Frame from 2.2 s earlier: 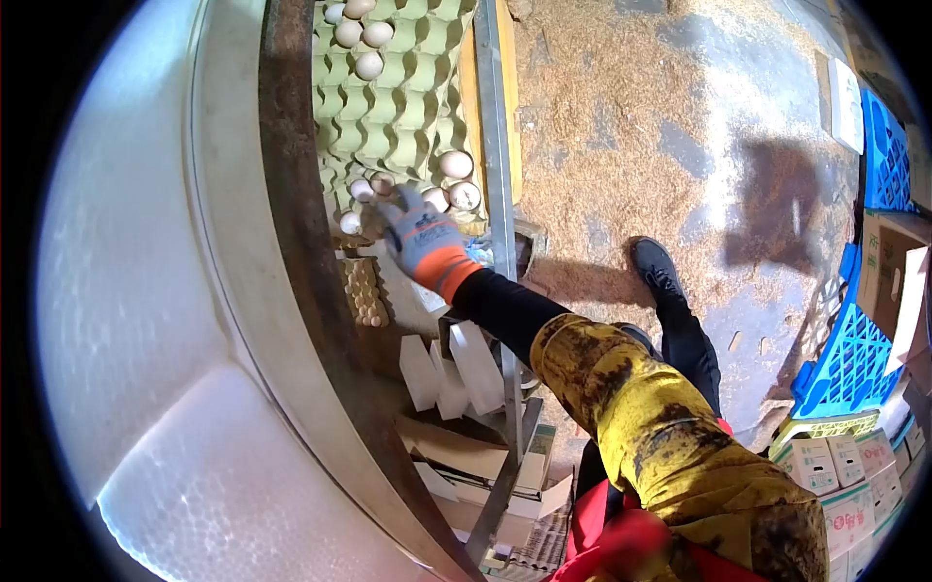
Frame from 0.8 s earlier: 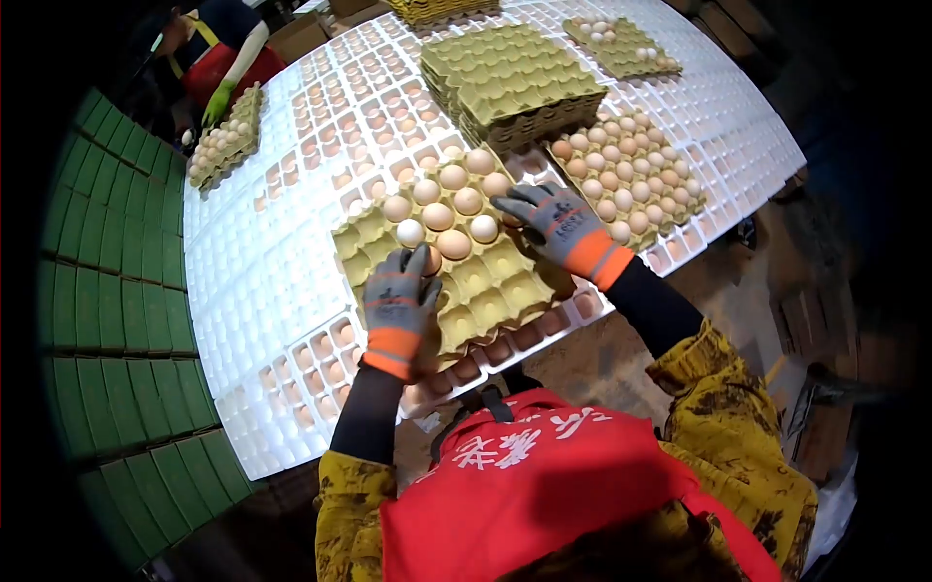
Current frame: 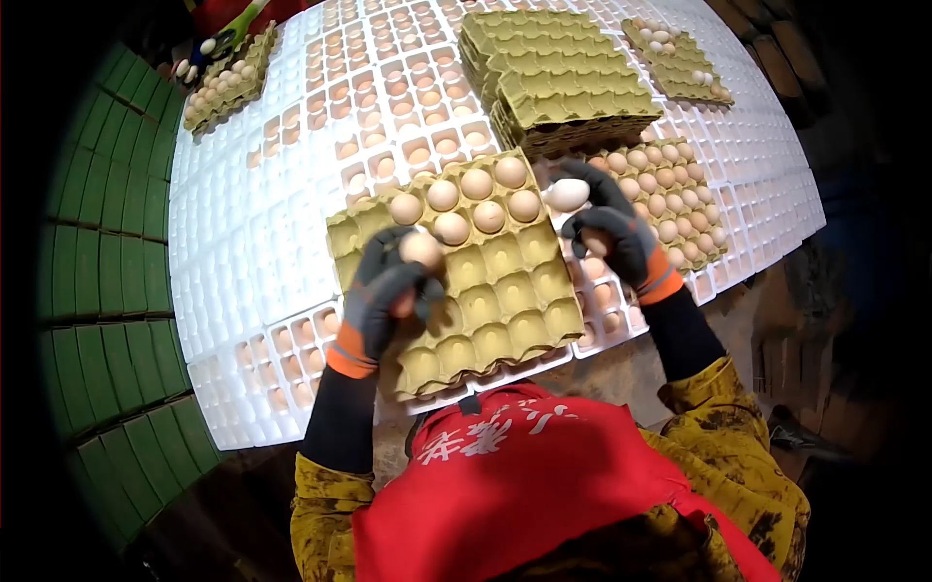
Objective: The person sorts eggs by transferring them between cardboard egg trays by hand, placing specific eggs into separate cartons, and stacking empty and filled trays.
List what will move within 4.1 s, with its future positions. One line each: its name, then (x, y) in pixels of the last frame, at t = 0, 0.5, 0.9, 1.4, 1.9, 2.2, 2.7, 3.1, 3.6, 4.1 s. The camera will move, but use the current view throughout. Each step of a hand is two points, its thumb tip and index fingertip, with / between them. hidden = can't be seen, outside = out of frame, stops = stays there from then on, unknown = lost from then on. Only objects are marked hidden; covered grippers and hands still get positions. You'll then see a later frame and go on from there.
white egg: (568, 194) (480, 219) (417, 240) stops
light brown egg: (419, 249) (434, 233) (249, 326) (274, 304) stops
light brown egg: hidden (562, 184) (283, 334) (294, 297) stops
left hand: (428, 268)/(421, 234) (414, 271)/(388, 230) (248, 337)/(233, 323) (240, 314)/(232, 297) (235, 319)/(232, 310) (237, 316)/(235, 307) (248, 305)/(243, 289) (417, 267)/(404, 227) (410, 223)/(407, 185) (458, 187)/(457, 167)
right hand: (563, 227)/(550, 192) (543, 215)/(544, 177) (266, 354)/(259, 322) (303, 276)/(303, 262) (285, 280)/(283, 265) (319, 267)/(318, 248) (317, 312)/(310, 287) (492, 240)/(484, 207) (444, 205)/(429, 183) (518, 183)/(508, 151)

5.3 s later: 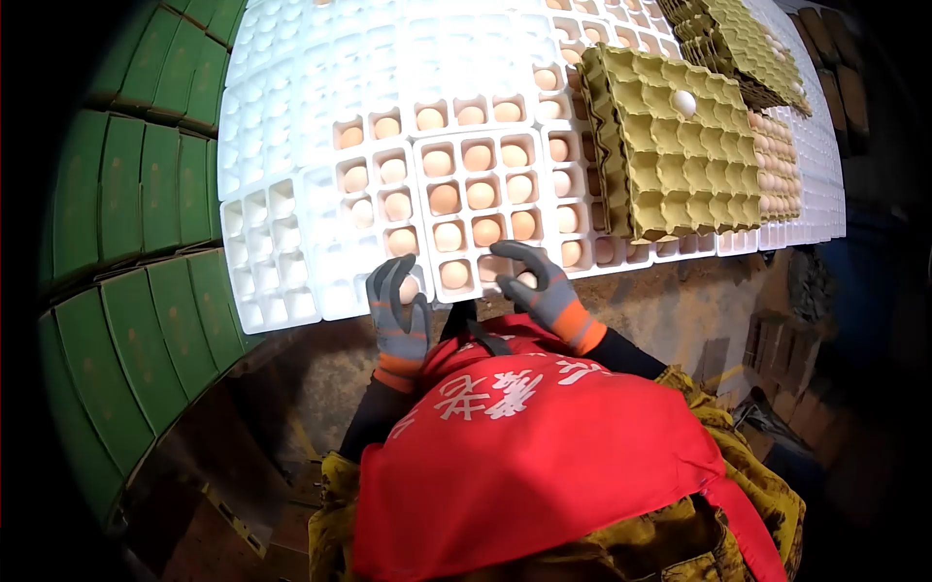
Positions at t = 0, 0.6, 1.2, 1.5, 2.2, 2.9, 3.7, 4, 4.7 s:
stack of empty cardboard egg trays: (735, 44) (735, 44) (735, 44) (735, 44) (735, 44) (735, 44) (769, 26) outside (288, 516)
white egg: (683, 103) (683, 103) (684, 102) (776, 97) (788, 95) (788, 95) hidden hidden hidden
left hand: (427, 290)/(417, 259) (360, 298)/(331, 282) (587, 163)/(561, 117) (639, 141)/(602, 112) (638, 141)/(590, 135) (629, 113)/(591, 85) (771, 44)/(764, 22) (790, 100)/(742, 33) (313, 564)/(306, 546)
right hand: (506, 282)/(498, 253) (368, 283)/(343, 261) (691, 123)/(697, 91) (784, 113)/(789, 91) (786, 101)/(794, 105) (790, 105)/(793, 101) (808, 77)/(802, 63) (840, 93)/(841, 70) (308, 503)/(295, 476)

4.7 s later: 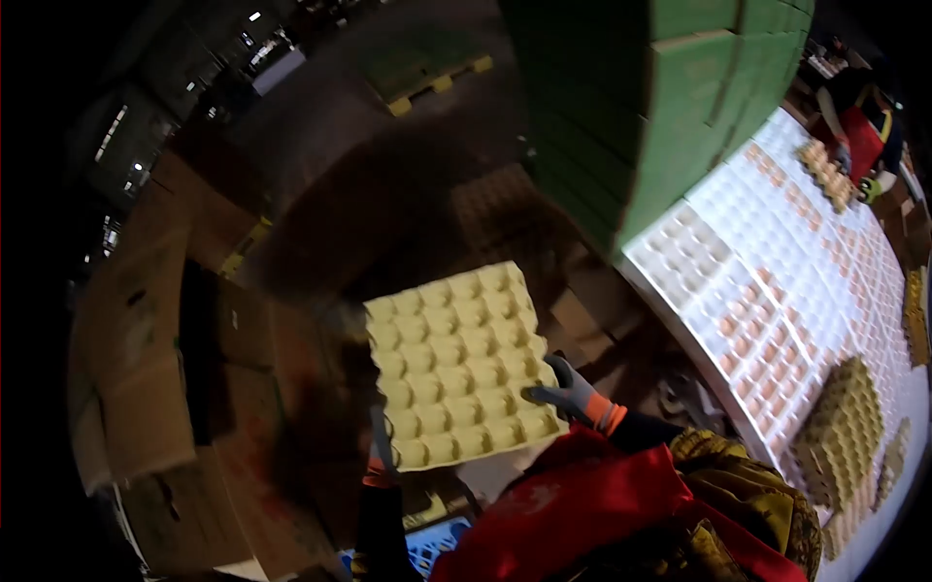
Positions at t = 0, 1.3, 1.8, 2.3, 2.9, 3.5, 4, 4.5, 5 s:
stack of empty cardboard egg trays: (462, 367) (516, 205) (520, 200) (523, 216) hidden hidden hidden hidden hidden
right hand: (531, 393)/(537, 365) (517, 235)/(524, 247) (532, 228)/(536, 238) (538, 245)/(542, 256) (603, 432)/(609, 428) (861, 501)/(864, 500) (887, 479)/(883, 475) (887, 474)/(892, 481) unknown

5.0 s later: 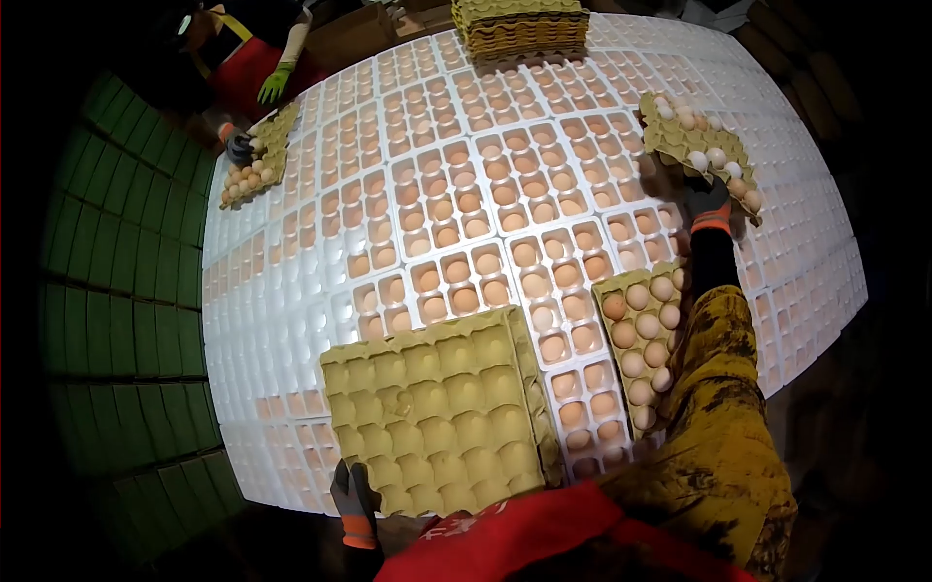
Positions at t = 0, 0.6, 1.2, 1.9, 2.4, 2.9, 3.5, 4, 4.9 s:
cardboard tray with white and brown eggs: (699, 153) (470, 201) (471, 211) stops
yellow-green cardboard egg tray: (433, 419) (442, 416) (456, 400) (681, 342) stops
white egg: (698, 160) (468, 247) (468, 260) (467, 274) stops
left hand: (357, 465)/(359, 456) (358, 465)/(356, 451) (311, 452)/(312, 425) (416, 516)/(411, 501) (397, 493)/(394, 474) (381, 462)/(365, 437) (283, 394)/(267, 375) (278, 276)/(271, 261) (353, 436)/(347, 407)
right hand: (686, 183)/(699, 170) (498, 271)/(490, 236) (537, 392)/(525, 334) (457, 529)/(441, 513) (433, 523)/(429, 492) (414, 492)/(399, 465) (331, 424)/(338, 395) (300, 252)/(308, 239) (393, 432)/(375, 408)

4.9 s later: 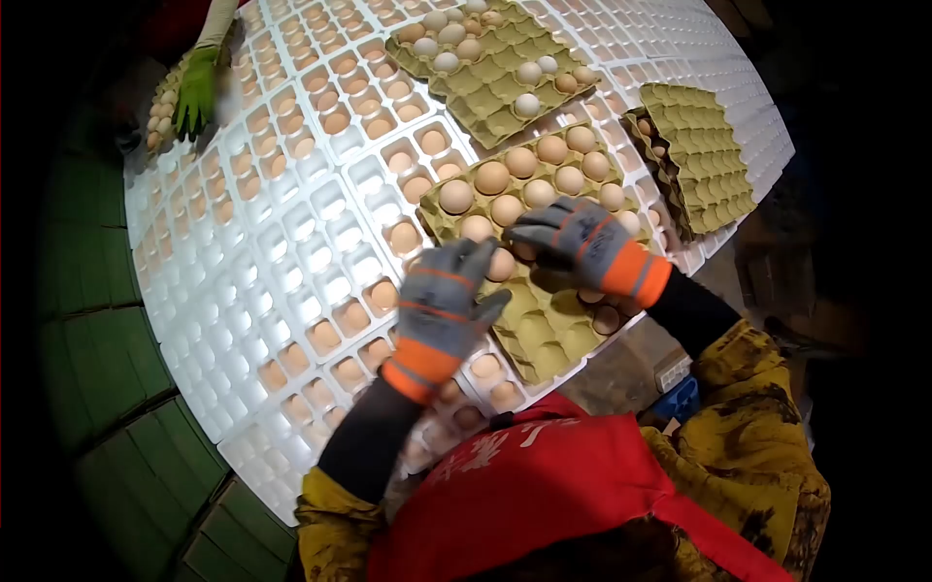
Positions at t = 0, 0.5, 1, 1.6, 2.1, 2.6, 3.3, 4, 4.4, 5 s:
dark brown egg: (575, 258) (575, 258) (575, 258) (575, 258) (575, 258) (575, 258) (576, 255) (367, 255) (267, 261) (273, 246)
light brown egg: hidden hidden hidden hidden hidden hidden hidden (609, 235) (319, 232) (300, 225)
left hand: (487, 291)/(481, 242) (492, 249)/(482, 210) (463, 212)/(443, 186) (246, 214)/(226, 204) (212, 241)/(206, 225) (585, 350)/(580, 310) (608, 311)/(603, 274) (585, 275)/(573, 256) (270, 275)/(247, 264) (227, 278)/(211, 258)
right hand: (537, 262)/(514, 234) (523, 215)/(513, 201) (511, 183)/(491, 157) (273, 190)/(274, 164) (310, 144)/(301, 123) (657, 303)/(647, 282) (638, 288)/(630, 264) (623, 250)/(619, 213) (315, 250)/(310, 217) (329, 172)/(319, 149)

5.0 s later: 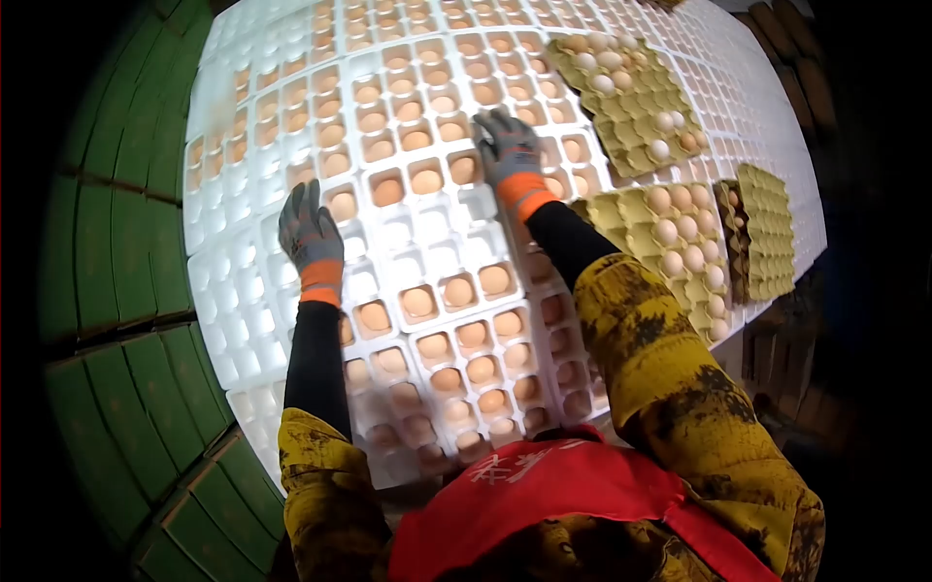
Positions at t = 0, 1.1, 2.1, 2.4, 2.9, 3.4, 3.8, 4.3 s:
pale cream egg: (714, 275) (714, 275) (767, 282) (728, 214) (698, 212) (521, 216) (434, 217) (434, 217)
light brown egg: hidden hidden hidden hidden hidden (382, 241) (395, 225) (401, 226)
left hand: (318, 206)/(308, 177) (714, 272)/(714, 242) (714, 248)/(708, 243) (646, 249)/(644, 234) (646, 253)/(644, 216) (401, 252)/(374, 226) (383, 245)/(373, 219) (375, 239)/(372, 217)
right hand: (482, 139)/(479, 113) (739, 324)/(740, 304) (779, 299)/(775, 274) (744, 248)/(738, 215) (711, 250)/(701, 229) (532, 241)/(534, 193) (459, 204)/(453, 178) (490, 220)/(490, 182)

